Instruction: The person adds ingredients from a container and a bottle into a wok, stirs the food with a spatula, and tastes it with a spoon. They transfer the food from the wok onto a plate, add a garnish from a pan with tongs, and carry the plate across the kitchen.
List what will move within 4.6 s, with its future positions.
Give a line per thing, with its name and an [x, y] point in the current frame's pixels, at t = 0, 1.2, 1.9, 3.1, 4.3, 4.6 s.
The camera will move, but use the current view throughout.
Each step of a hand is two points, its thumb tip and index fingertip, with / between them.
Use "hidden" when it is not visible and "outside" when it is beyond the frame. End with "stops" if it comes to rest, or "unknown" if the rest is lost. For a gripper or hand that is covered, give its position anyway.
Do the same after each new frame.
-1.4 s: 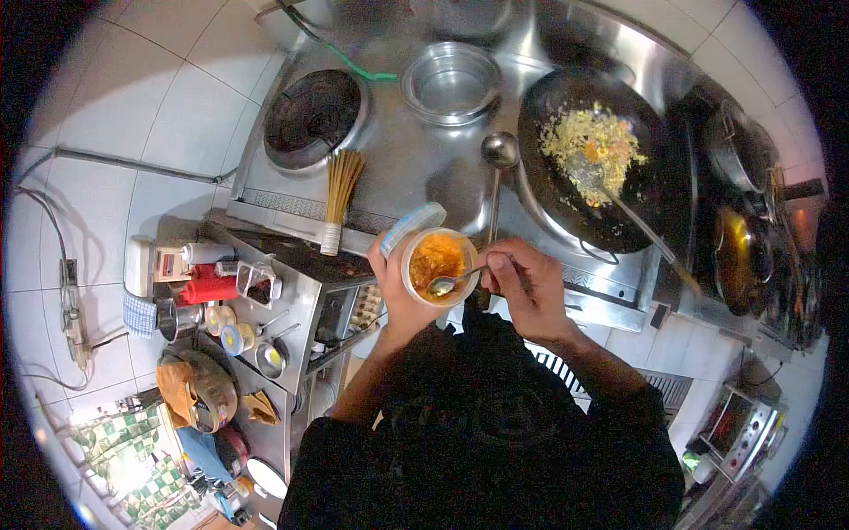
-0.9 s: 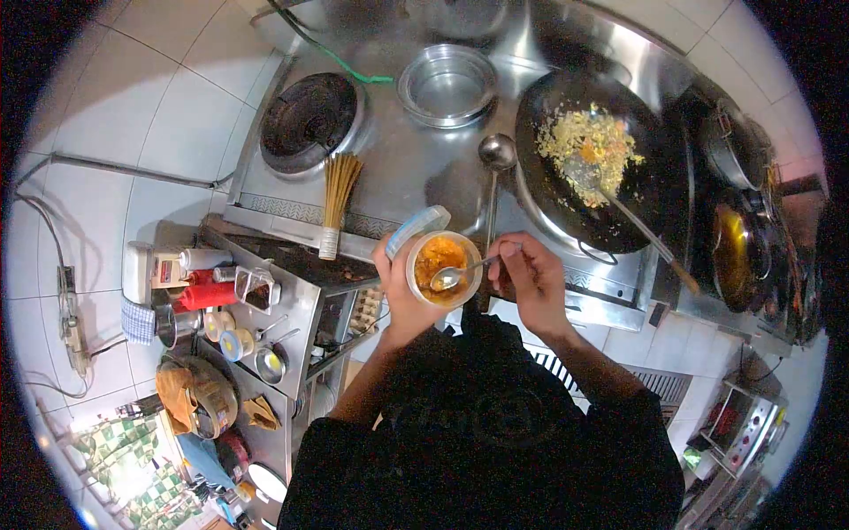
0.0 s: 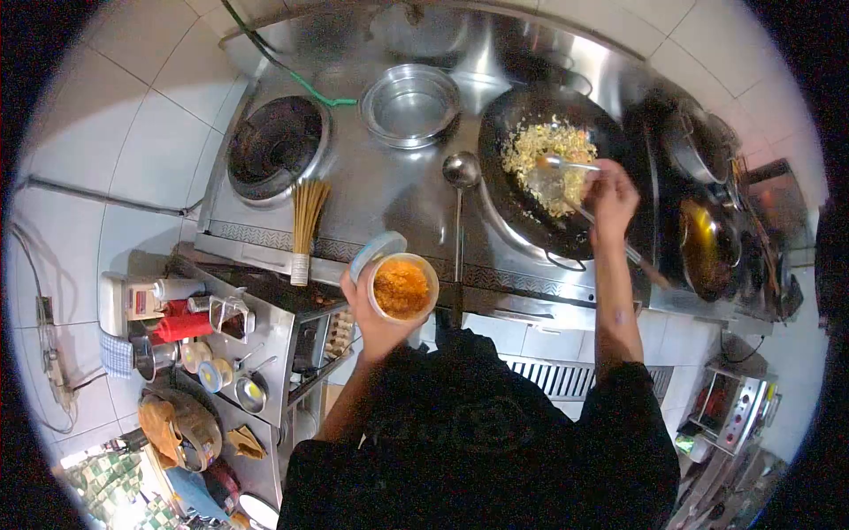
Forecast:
clear tub of orange seasoning: [402, 288] [247, 402] [213, 396] [195, 343] stops
round blue-rimmed plastic lid: [377, 250] [217, 386] [205, 394] [193, 344] stops
small metal seasoning spoon: [565, 164] [223, 414] hidden hidden hidden hidden
large red squeeze bottle: [183, 326] [183, 326] [183, 326] [194, 464] [649, 251] [621, 182]
left hand: [427, 299]/[386, 258] [237, 428]/[203, 397] [219, 409]/[182, 388] [177, 469]/[165, 468] [286, 339]/[273, 314] [348, 330]/[340, 312]
right hand: [607, 164]/[594, 161] [191, 404]/[203, 391] [203, 419]/[174, 396] [200, 357]/[171, 333] [643, 303]/[668, 236] [611, 200]/[615, 167]

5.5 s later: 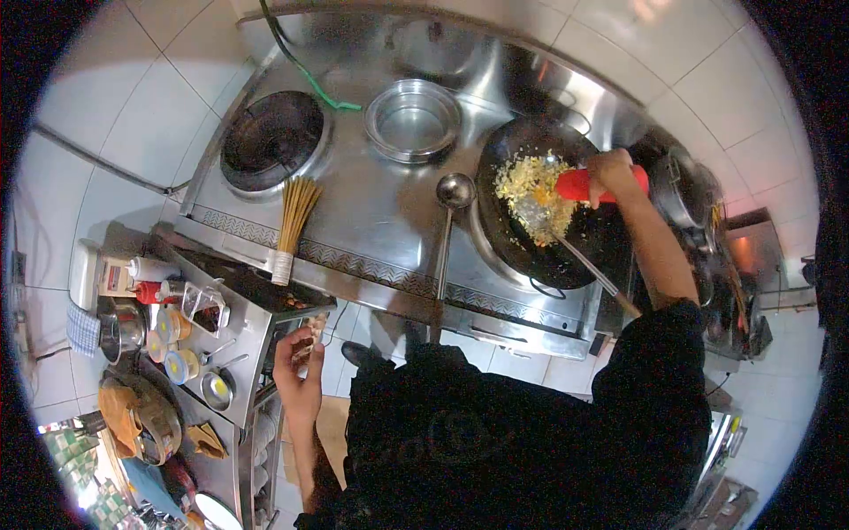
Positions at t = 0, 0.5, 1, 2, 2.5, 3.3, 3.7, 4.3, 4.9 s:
large red squeeze bottle: [600, 183] [592, 172] [604, 199] [609, 193] [623, 209] [152, 338] [173, 338] stops
small folded tan cloth: [206, 440] [206, 440] [206, 440] [206, 440] [206, 440] [206, 440] [206, 440] [199, 450] [510, 309]
left hand: [318, 344]/[308, 331] [311, 351]/[302, 341] [317, 347]/[306, 335] [339, 342]/[327, 330] [318, 358]/[307, 345] [183, 442]/[179, 438] [201, 452]/[196, 463] [177, 445]/[178, 436] [516, 294]/[516, 286]
right hand: [596, 206]/[596, 172] [586, 192]/[588, 163] [604, 217]/[606, 186] [606, 212]/[612, 182] [622, 215]/[635, 193] [144, 365]/[132, 333] [168, 363]/[156, 336] [274, 408]/[268, 386] [520, 370]/[545, 355]

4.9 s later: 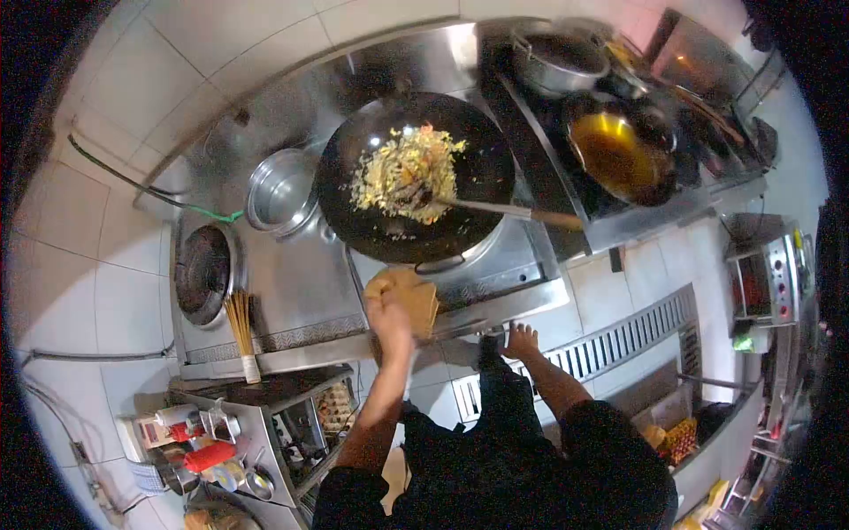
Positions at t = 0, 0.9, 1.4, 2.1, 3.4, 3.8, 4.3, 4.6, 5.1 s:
small folded tan cloth: [405, 301] [430, 273] [436, 276] [433, 276] [429, 273] [445, 277] [431, 268] [436, 275] [434, 274]
long metal spatula with wooden handle: [486, 207] [486, 207] [486, 207] [468, 196] [448, 212] [453, 201] [453, 176] [475, 150] [398, 133]
left hand: [388, 287]/[391, 279] [423, 255]/[418, 257] [427, 261]/[436, 258] [419, 262]/[425, 261] [419, 255]/[421, 256] [424, 256]/[428, 256] [424, 255]/[432, 255] [422, 261]/[423, 259] [420, 258]/[422, 253]
right hand: [502, 340]/[520, 310] [492, 334]/[489, 327] [516, 342]/[523, 339] [505, 228]/[487, 202] [479, 213]/[465, 201] [477, 244]/[466, 216] [489, 185]/[473, 174] [508, 128]/[519, 123] [428, 105]/[412, 102]

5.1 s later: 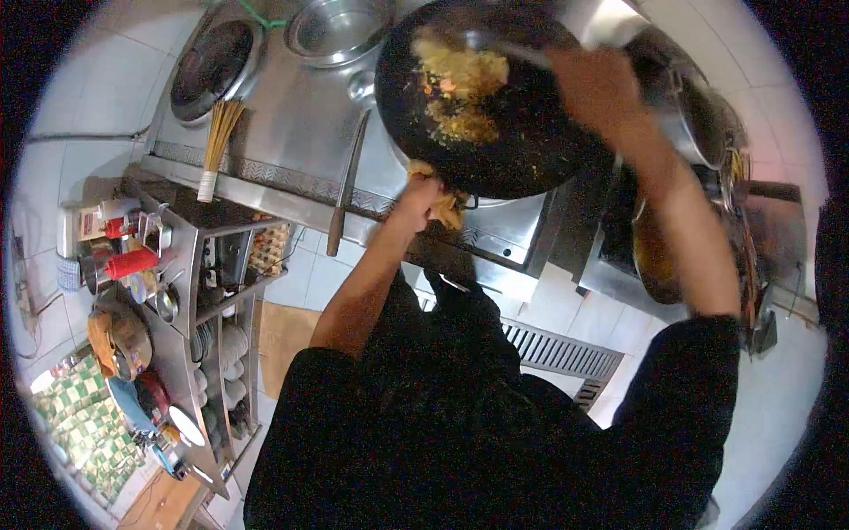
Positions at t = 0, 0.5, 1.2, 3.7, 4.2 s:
small folded tan cloth: [440, 200] [446, 238] [419, 278] [426, 249] [420, 265]
black wok with fried rice: [484, 97] [474, 140] [465, 157] [470, 143] [458, 152]
long metal spatula with wooden handle: [509, 50] [513, 253] [471, 234] [492, 209] [514, 208]
left hand: [438, 177]/[443, 173] [440, 208]/[449, 211] [423, 255]/[431, 246] [419, 240]/[428, 230] [428, 252]/[436, 240]
right hand: [571, 60]/[557, 42] [551, 346]/[562, 330] [486, 327]/[496, 317] [501, 263]/[514, 260] [535, 267]/[553, 273]

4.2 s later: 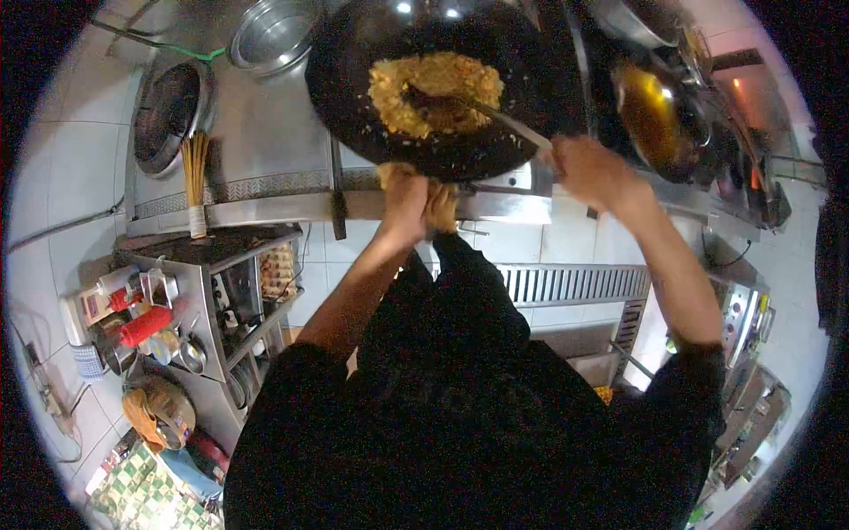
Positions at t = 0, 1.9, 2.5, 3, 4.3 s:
small folded tan cloth: [431, 199] [444, 144] stops
black wok with fried rice: [430, 82] [433, 35] stops
long metal spatula with wooden handle: [501, 118] [480, 60] [491, 58] [480, 57] [520, 30]
left hand: [435, 183]/[438, 169] [433, 128]/[432, 125] [429, 131]/[428, 129] [433, 134]/[434, 132] [433, 133]/[439, 130]
right hand: [545, 155]/[564, 161] [537, 86]/[523, 65] [559, 82]/[555, 78] [514, 108]/[502, 74] [592, 36]/[594, 36]

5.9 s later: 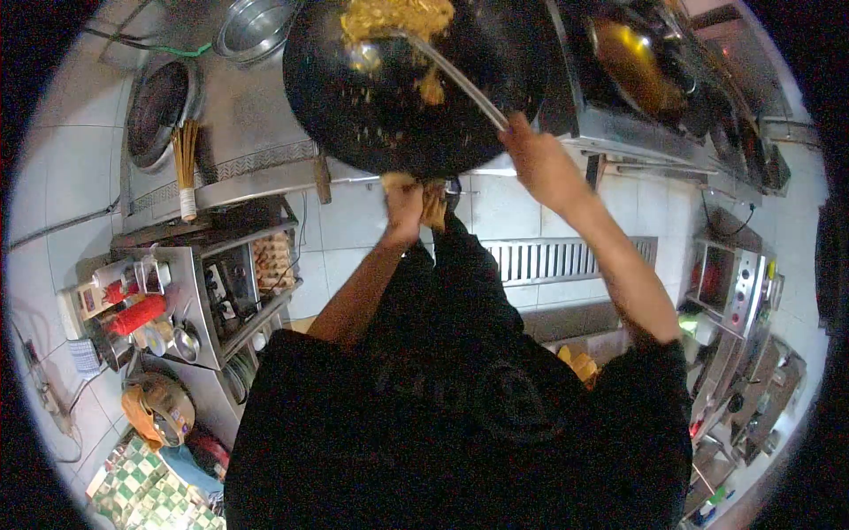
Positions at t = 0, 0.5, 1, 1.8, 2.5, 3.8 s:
small folded tan cloth: [424, 197] [414, 165] [422, 170] [411, 100] [421, 101] [427, 106]
black wok with fried rice: [417, 64] [411, 49] [410, 48] [406, 8] [403, 7] [407, 12]
long metal spatula with wooden handle: [459, 77] [468, 105] [457, 76] [438, 42] [443, 46] [445, 48]
left hand: [418, 172]/[418, 160] [412, 140]/[415, 135] [414, 137]/[418, 124] [408, 82]/[412, 80] [413, 87]/[414, 83] [413, 90]/[417, 84]
right hand: [514, 144]/[521, 131] [514, 154]/[514, 135] [506, 126]/[504, 116] [472, 82]/[470, 71] [481, 66]/[478, 57] [490, 67]/[474, 43]

